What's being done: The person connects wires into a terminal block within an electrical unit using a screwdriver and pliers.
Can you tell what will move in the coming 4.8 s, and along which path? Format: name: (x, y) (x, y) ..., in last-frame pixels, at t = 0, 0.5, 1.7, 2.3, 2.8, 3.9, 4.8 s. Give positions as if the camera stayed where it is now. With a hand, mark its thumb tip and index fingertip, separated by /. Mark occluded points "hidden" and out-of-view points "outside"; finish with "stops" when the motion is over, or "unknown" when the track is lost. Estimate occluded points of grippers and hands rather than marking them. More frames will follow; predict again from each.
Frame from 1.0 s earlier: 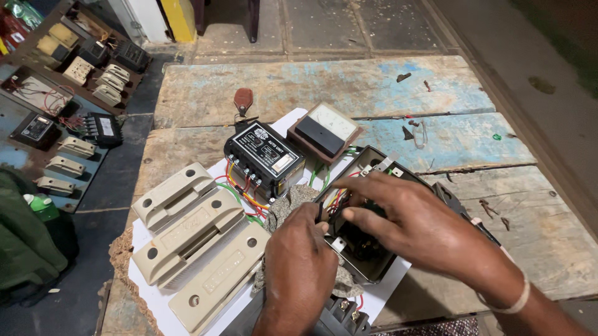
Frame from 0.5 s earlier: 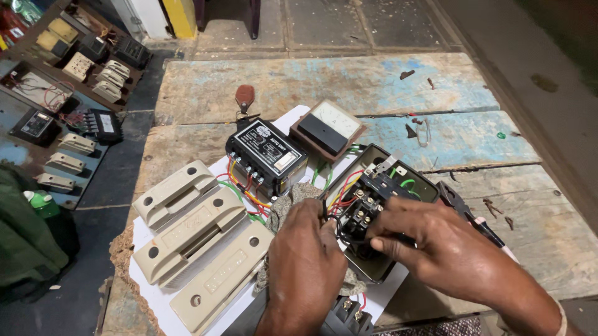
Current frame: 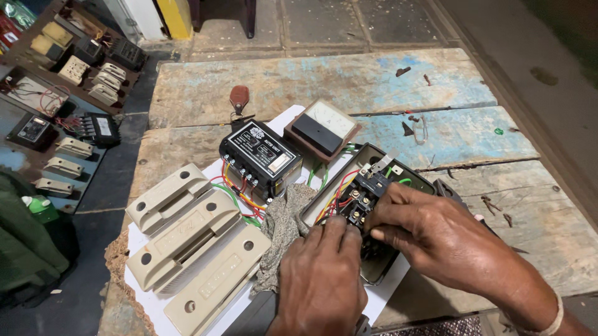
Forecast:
yellow screwdriver with green handle: (516, 249) (515, 246) (506, 235) (482, 205) (472, 203) (466, 186) hidden
black wire: (364, 239) (353, 242) (351, 242) (349, 248) (341, 233) (350, 227) hidden
left hand: (348, 260)/(350, 230) (346, 262)/(326, 219) (340, 259)/(329, 243) (339, 259)/(333, 239) (357, 256)/(350, 247) (356, 253)/(354, 249) (357, 248)/(349, 237)
right hand: (376, 239)/(373, 227) (378, 246)/(374, 233) (391, 242)/(377, 227) (398, 258)/(374, 243) (379, 243)/(367, 232) (391, 240)/(375, 235) (410, 217)/(401, 200)

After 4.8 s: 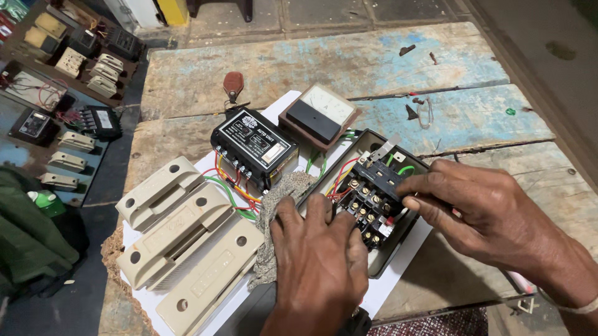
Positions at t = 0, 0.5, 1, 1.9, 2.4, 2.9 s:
yellow screwdriver with green handle: hidden hidden hidden (424, 215) (489, 216) (459, 206)
left hand: (357, 242)/(348, 230) (356, 247)/(342, 228) (345, 247)/(340, 234) (347, 248)/(340, 238) (348, 248)/(342, 238) (347, 256)/(345, 234)
right hand: (412, 208)/(403, 190) (414, 225)/(407, 207) (414, 228)/(408, 213) (418, 230)/(411, 213) (510, 184)/(500, 174) (581, 181)/(581, 208)

